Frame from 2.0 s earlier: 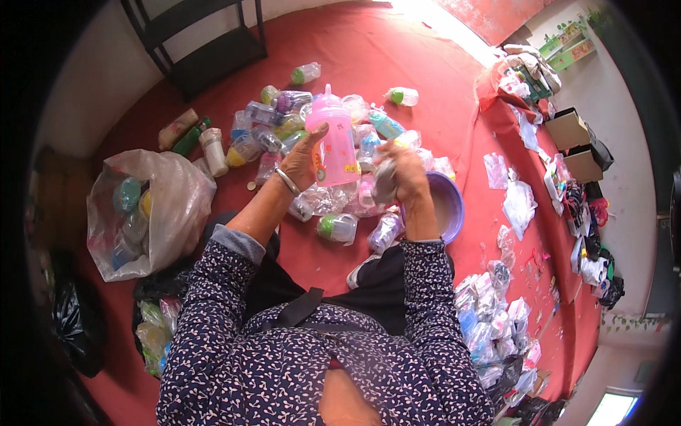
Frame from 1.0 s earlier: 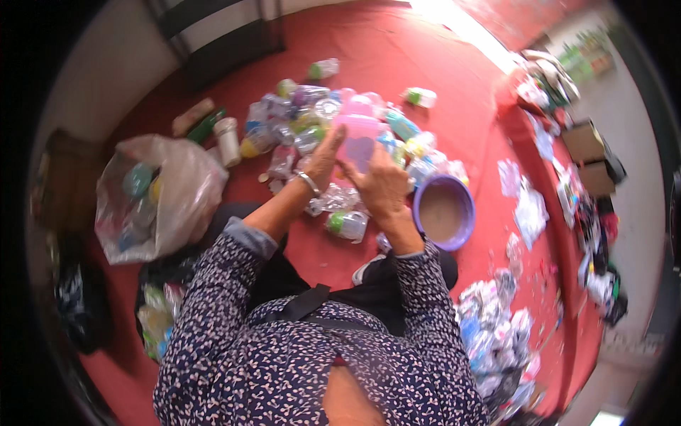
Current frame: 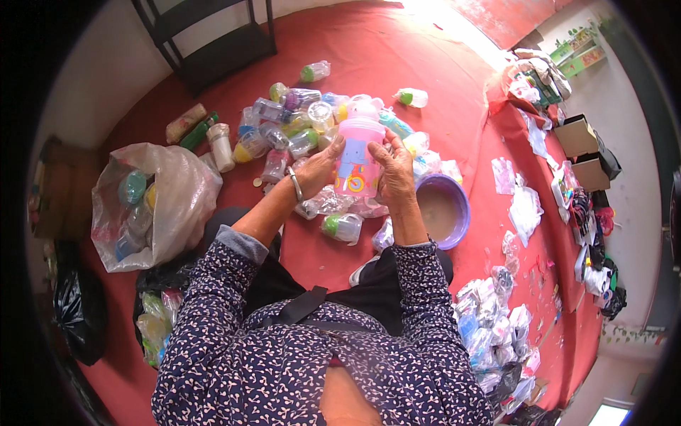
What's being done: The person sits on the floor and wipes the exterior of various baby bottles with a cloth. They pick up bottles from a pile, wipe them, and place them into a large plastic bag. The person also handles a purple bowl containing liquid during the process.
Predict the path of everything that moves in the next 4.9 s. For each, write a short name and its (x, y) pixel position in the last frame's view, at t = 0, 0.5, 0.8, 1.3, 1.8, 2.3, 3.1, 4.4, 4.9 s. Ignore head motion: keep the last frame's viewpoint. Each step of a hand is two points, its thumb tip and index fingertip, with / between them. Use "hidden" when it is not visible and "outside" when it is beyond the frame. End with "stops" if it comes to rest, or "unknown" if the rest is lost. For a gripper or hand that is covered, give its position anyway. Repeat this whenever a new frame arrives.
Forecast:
pink baby bottle with cartoon print: (360, 152) (348, 152) (339, 151) (333, 136) (335, 139) (316, 134) (142, 231) (142, 237) (142, 237)
grey wiping cloth: (383, 156) (398, 156) (341, 147) (381, 163) (370, 166) (351, 152) (358, 174) hidden hidden
crumpled clear plastic wrapper: (336, 202) (336, 202) (336, 202) (336, 202) (336, 202) (336, 202) (336, 202) (336, 191) (320, 235)
left hand: (339, 135)/(359, 147) (342, 140)/(361, 147) (325, 133)/(348, 137) (317, 124)/(334, 123) (338, 149)/(348, 138) (335, 146)/(336, 127) (132, 212)/(144, 210) (276, 123)/(277, 115) (277, 120)/(276, 112)
right hand: (372, 143)/(376, 127) (419, 129)/(416, 120) (345, 156)/(343, 136) (397, 141)/(385, 135) (353, 157)/(362, 131) (354, 149)/(351, 136) (367, 147)/(360, 141) (344, 188)/(348, 190) (317, 221)/(317, 219)

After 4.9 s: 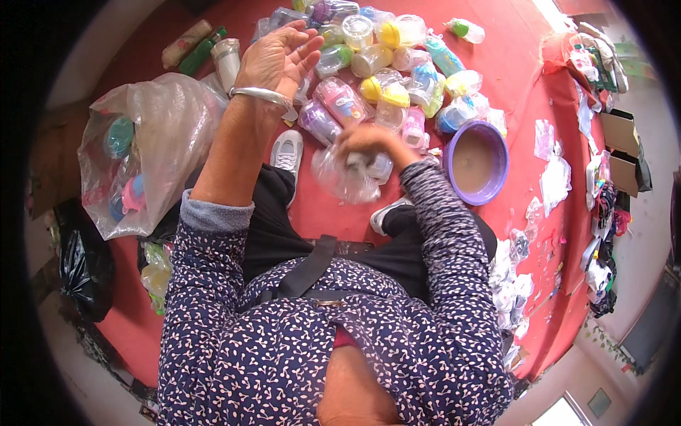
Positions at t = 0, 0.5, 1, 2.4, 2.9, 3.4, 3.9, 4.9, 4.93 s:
grey wiping cloth: hidden (355, 144) hidden hidden (457, 121) (441, 140) (428, 123) (441, 78) (457, 78)
purple bottle in clear packaging: (320, 122) (319, 122) (319, 141) (374, 68) (377, 107) (386, 146) (366, 131) (379, 112) (379, 117)
crumpled clear plastic wrapper: (346, 174) (336, 218) stops
left hand: (303, 36)/(301, 26) (295, 41)/(297, 31) (296, 48)/(301, 36) (386, 95)/(362, 45) (374, 133)/(378, 86) (372, 80)/(386, 86) (342, 57)/(358, 62) (333, 52)/(360, 55) (330, 51)/(357, 54)
right hand: (343, 156)/(343, 152) (328, 139)/(337, 121) (321, 159)/(333, 154) (410, 78)/(438, 50) (458, 83)/(454, 79) (427, 92)/(421, 97) (422, 79)/(416, 87) (458, 70)/(459, 72) (470, 66)/(467, 68)

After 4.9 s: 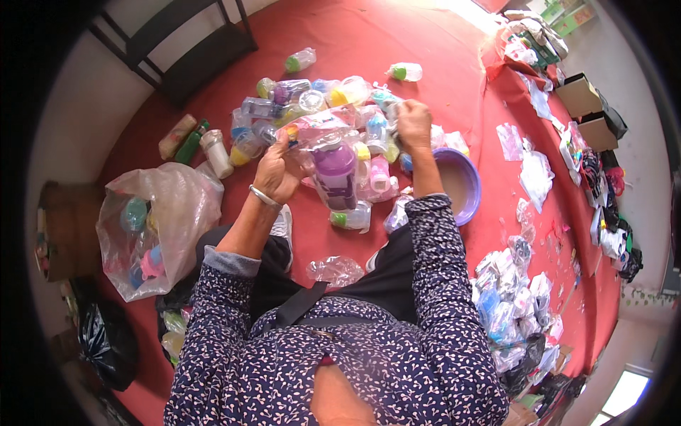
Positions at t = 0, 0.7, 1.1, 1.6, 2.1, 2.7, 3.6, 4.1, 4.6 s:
grey wiping cloth: (393, 117) (407, 122) (300, 138) (389, 164) (367, 176) (389, 108) (405, 142) (379, 152) hidden
purple bottle in clear packaging: (334, 170) (341, 173) (318, 144) (337, 135) (334, 124) (349, 152) (349, 166) (337, 193) (338, 187)
left hand: (284, 129)/(305, 125) (285, 126)/(305, 121) (275, 123)/(289, 116) (274, 107)/(280, 102) (286, 104)/(285, 108) (334, 133)/(343, 127) (337, 161)/(342, 144) (325, 139)/(345, 141) (310, 136)/(330, 132)
right hand: (399, 103)/(399, 105) (420, 103)/(412, 109) (304, 142)/(305, 126) (377, 141)/(359, 133) (355, 166)/(346, 145) (391, 91)/(386, 87) (403, 109)/(396, 112) (366, 123)/(366, 134) (325, 144)/(310, 130)

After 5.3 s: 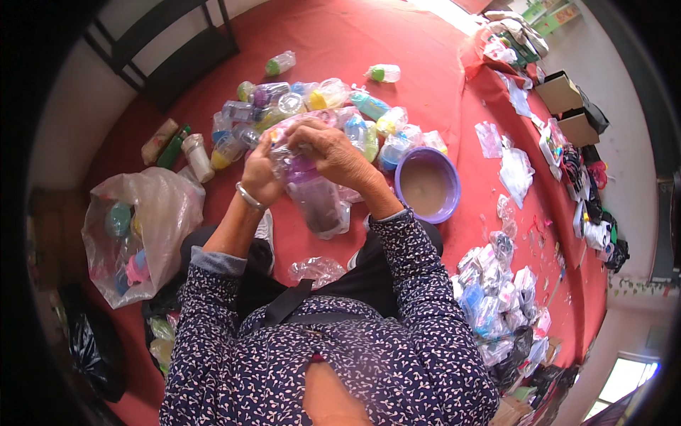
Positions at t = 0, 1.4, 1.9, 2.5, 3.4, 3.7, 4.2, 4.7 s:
grey wiping cloth: hidden (378, 139) (400, 140) (397, 136) (362, 119) (389, 115) (356, 157) (323, 185)
purple bottle in clear packaging: (313, 192) (320, 143) (329, 174) (337, 171) (321, 155) (307, 152) (265, 120) (281, 132)
left hand: (267, 131)/(295, 124) (321, 183)/(308, 130) (300, 209)/(322, 157) (274, 147)/(320, 163) (319, 173)/(320, 140) (306, 152)/(309, 138) (262, 118)/(268, 115) (249, 120)/(284, 111)
right hand: (306, 151)/(295, 147) (377, 102)/(372, 124) (390, 118)/(386, 105) (389, 116)/(396, 111) (358, 111)/(369, 103) (398, 96)/(398, 97) (357, 129)/(350, 130) (316, 141)/(306, 150)

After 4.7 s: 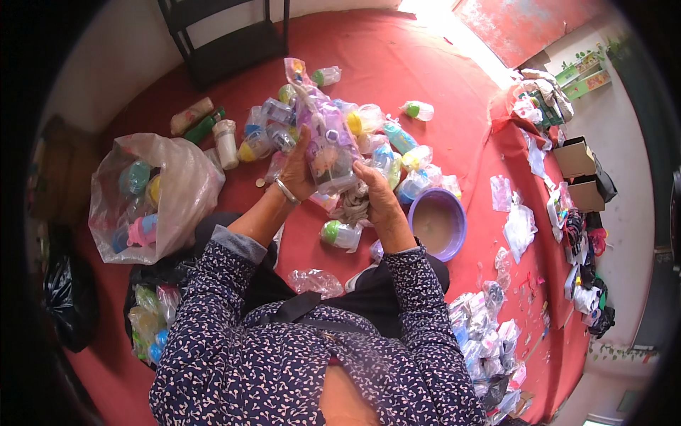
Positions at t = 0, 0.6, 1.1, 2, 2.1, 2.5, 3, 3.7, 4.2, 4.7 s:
grey wiping cloth: (354, 202) (359, 176) (364, 172) (372, 167) (392, 175) (381, 157) (376, 146) (425, 173) (367, 164) (411, 135)
purple bottle in clear packaging: (328, 144) (319, 144) (323, 145) (326, 135) (320, 134) (319, 136) (332, 147) (324, 151) (326, 150) (343, 166)
left hand: (304, 125)/(333, 126) (308, 123)/(331, 128) (319, 136)/(329, 146) (325, 136)/(337, 134) (323, 135)/(330, 134) (319, 136)/(327, 137) (318, 139)/(343, 136) (304, 154)/(351, 128) (307, 154)/(327, 146) (346, 155)/(353, 158)
right hand: (358, 161)/(345, 166) (374, 164)/(368, 159) (343, 168)/(340, 153) (360, 165)/(365, 154) (399, 151)/(395, 150) (386, 150)/(383, 138) (396, 140)/(386, 130) (438, 147)/(432, 137) (378, 143)/(366, 145) (400, 147)/(402, 147)

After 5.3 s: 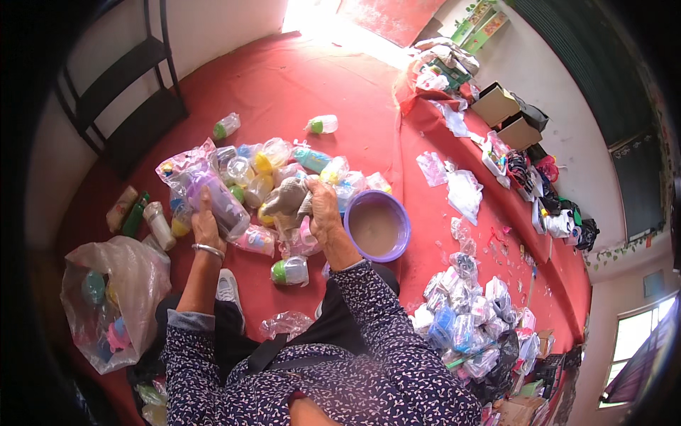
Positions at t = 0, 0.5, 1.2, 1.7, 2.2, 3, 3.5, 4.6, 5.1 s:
grey wiping cloth: (287, 199) (273, 189) (284, 187) (275, 207) (293, 170) (295, 211) (296, 220) (268, 246) (269, 233)
purple bottle in clear packaging: (213, 198) (243, 178) (237, 200) (204, 189) (242, 199) (269, 204) (259, 218) (231, 193) (218, 192)
left hand: (203, 187)/(213, 189) (218, 191)/(238, 184) (235, 195)/(238, 194) (195, 182)/(209, 178) (247, 198)/(242, 195) (249, 202)/(246, 195) (228, 194)/(253, 192) (196, 181)/(216, 172) (211, 184)/(222, 177)
right hand: (301, 180)/(293, 182) (254, 211)/(272, 167) (281, 182)/(279, 176) (291, 186)/(283, 187) (300, 171)/(300, 153) (285, 183)/(273, 187) (285, 182)/(282, 187) (261, 219)/(257, 213) (272, 206)/(274, 197)

